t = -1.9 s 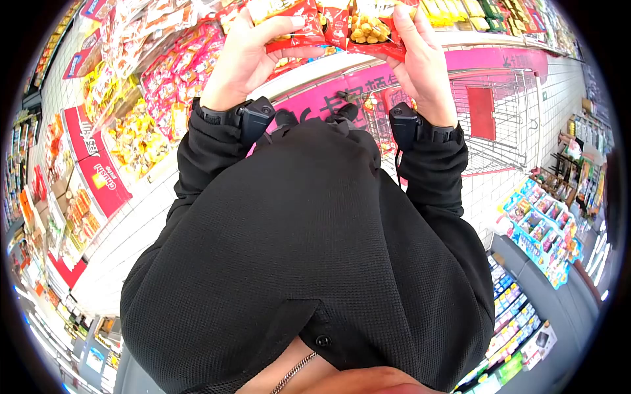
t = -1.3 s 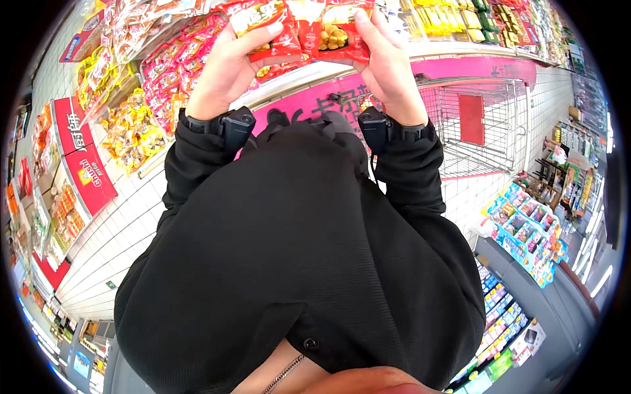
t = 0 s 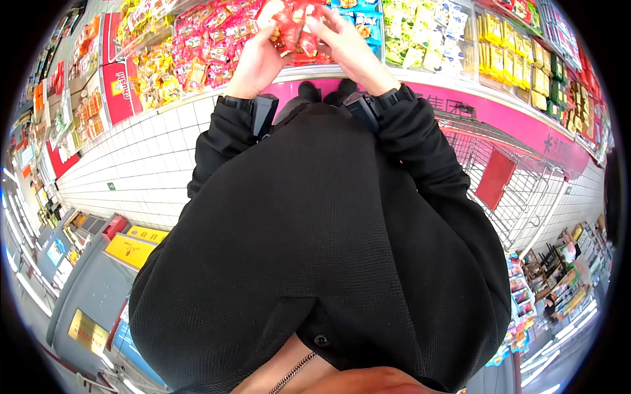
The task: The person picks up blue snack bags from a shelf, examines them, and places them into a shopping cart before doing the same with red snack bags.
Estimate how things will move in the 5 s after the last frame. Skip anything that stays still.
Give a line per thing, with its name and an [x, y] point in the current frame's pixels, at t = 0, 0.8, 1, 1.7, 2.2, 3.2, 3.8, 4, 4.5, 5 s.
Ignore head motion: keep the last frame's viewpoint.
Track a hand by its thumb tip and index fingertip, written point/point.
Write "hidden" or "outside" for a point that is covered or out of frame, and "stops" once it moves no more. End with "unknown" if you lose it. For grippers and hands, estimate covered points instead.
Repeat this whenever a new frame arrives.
bunch of red snack bags: [295, 28] [284, 17] [286, 3] outside outside outside hidden hidden hidden hidden
left hand: [270, 23]/[288, 16] [276, 26]/[277, 21] [276, 5]/[278, 0] outside [294, 9]/outside [304, 16]/[306, 4] [441, 143]/[446, 141] [443, 151]/[451, 144] [425, 137]/[431, 125] [439, 133]/[449, 126]
right hand: [304, 23]/[307, 6] [288, 24]/[293, 14] [293, 3]/outside outside [305, 7]/outside [372, 47]/[380, 31] [445, 173]/[451, 174] [445, 176]/[447, 177] [443, 150]/[445, 156] [436, 141]/[441, 142]

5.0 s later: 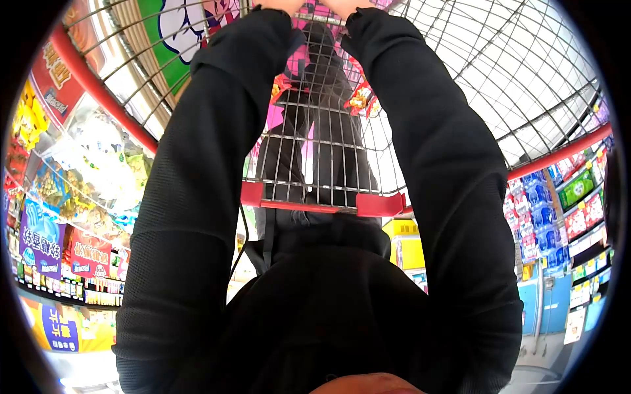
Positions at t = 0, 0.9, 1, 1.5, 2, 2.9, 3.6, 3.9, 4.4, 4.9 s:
bunch of red snack bags: outside [319, 5] [321, 6] [321, 7] [320, 12] [347, 13] [349, 37] [346, 53] [332, 60] [286, 130]
left hand: outside outside outside outside outside [310, 36]/[296, 14] outside outside outside [142, 27]/outside
right hand: outside [255, 91]/[262, 71] [256, 93]/[259, 75] [259, 80]/[258, 74] [294, 62]/[306, 46] [367, 22]/outside [382, 39]/[392, 9] [404, 13]/outside [416, 19]/[386, 7] [430, 79]/[375, 39]

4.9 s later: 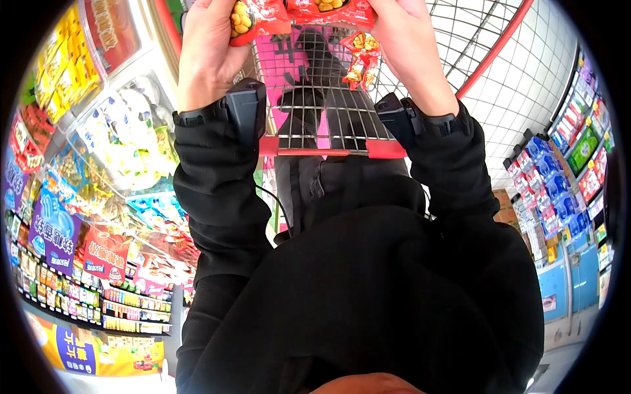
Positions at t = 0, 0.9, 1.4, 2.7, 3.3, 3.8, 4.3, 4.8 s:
bunch of red snack bags: [296, 15] [168, 271] [199, 320] [212, 311] [210, 306] [209, 299] [192, 244] [200, 223]
left hand: outside [143, 293]/[137, 278] [190, 332]/[185, 325] [213, 327]/[202, 318] [214, 309]/[206, 303] [212, 307]/[201, 297] [190, 261]/[181, 252] [207, 237]/[192, 236]
right hand: outside [156, 283]/[155, 260] [206, 336]/[175, 323] [208, 321]/[195, 308] [206, 323]/[193, 315] [197, 316]/[194, 307] [181, 250]/[187, 243] [195, 225]/[192, 210]

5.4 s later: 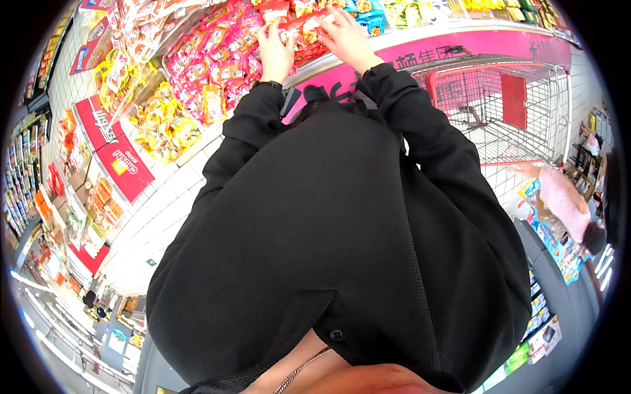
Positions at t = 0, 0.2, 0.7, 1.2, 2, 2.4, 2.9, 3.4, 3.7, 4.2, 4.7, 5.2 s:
bunch of red snack bags: [304, 30] [307, 30] [311, 30] [316, 24] hidden hidden hidden hidden hidden hidden hidden hidden
bunch of red snack bags: hidden hidden hidden hidden [484, 127] [445, 119] [443, 121] [461, 108] [470, 108] [495, 108] [535, 119] [578, 149]
left hand: [295, 35]/[278, 19] [295, 39]/[286, 22] [301, 30]/[297, 16] [320, 37]/[311, 16] [484, 104]/[490, 102] [431, 119]/[432, 110] [429, 124]/[431, 117] [445, 101]/[440, 95] [456, 100]/[456, 100] [479, 99]/[478, 100] [508, 101]/[508, 102] [528, 83]/[529, 79]
right hand: [321, 35]/[315, 18] [320, 46]/[311, 30] [331, 46]/[324, 31] [360, 34]/[361, 18] [469, 119]/[472, 120] [434, 122]/[442, 131] [433, 118]/[438, 132] [449, 111]/[446, 121] [458, 112]/[455, 116] [485, 111]/[480, 111] [517, 118]/[510, 112] [545, 118]/[539, 100]

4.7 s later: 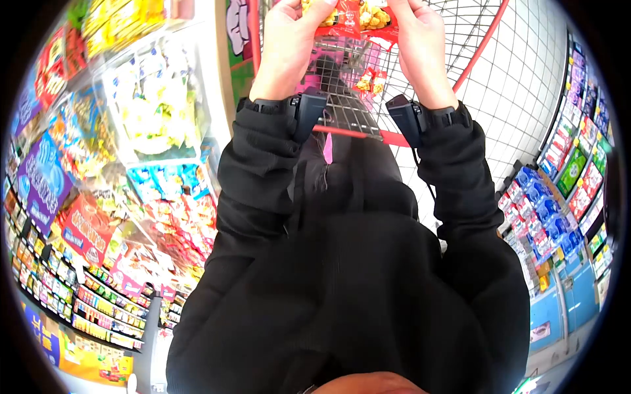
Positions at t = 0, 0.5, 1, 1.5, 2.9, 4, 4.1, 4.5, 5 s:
bunch of red snack bags: [352, 17] outside outside [224, 367] [193, 348] [178, 263] [176, 265] [178, 268] hidden
left hand: outside [155, 273]/[138, 240] [182, 332]/[174, 321] [200, 322]/[188, 311] [185, 318]/[175, 304] [190, 227]/[180, 234] [188, 232]/[177, 236] [188, 228]/[173, 230] [180, 230]/[159, 241]
right hand: outside [207, 311]/[161, 262] [183, 352]/[175, 337] [201, 328]/[191, 314] [173, 302]/[157, 286] [172, 219]/[154, 215] [182, 212]/[166, 211] [194, 216]/[179, 221] [194, 215]/[181, 209]

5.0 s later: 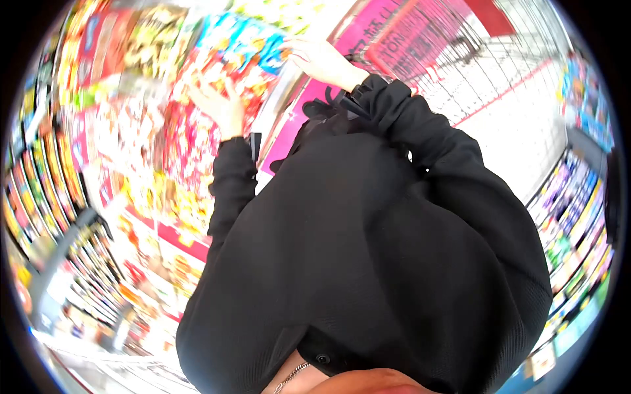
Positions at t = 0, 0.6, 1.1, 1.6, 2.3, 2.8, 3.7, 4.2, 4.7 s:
bunch of red snack bags: hidden [431, 84] [414, 98] [413, 104] [449, 54] [469, 41] [342, 47] [246, 96] [221, 116]
left hand: [229, 79]/[197, 74] [431, 74]/[430, 65] [422, 98]/[411, 88] [418, 104]/[417, 97] [444, 51]/[441, 49] [459, 27]/[460, 24] [323, 36]/[318, 15] [234, 84]/[220, 75] [183, 151]/[184, 133]
right hand: [290, 57]/[282, 46] [444, 70]/[450, 67] [429, 71]/[436, 65] [431, 69]/[435, 64] [474, 47]/[472, 43] [488, 49]/[479, 37] [369, 32]/[346, 5] [246, 88]/[229, 35] [226, 96]/[213, 76]

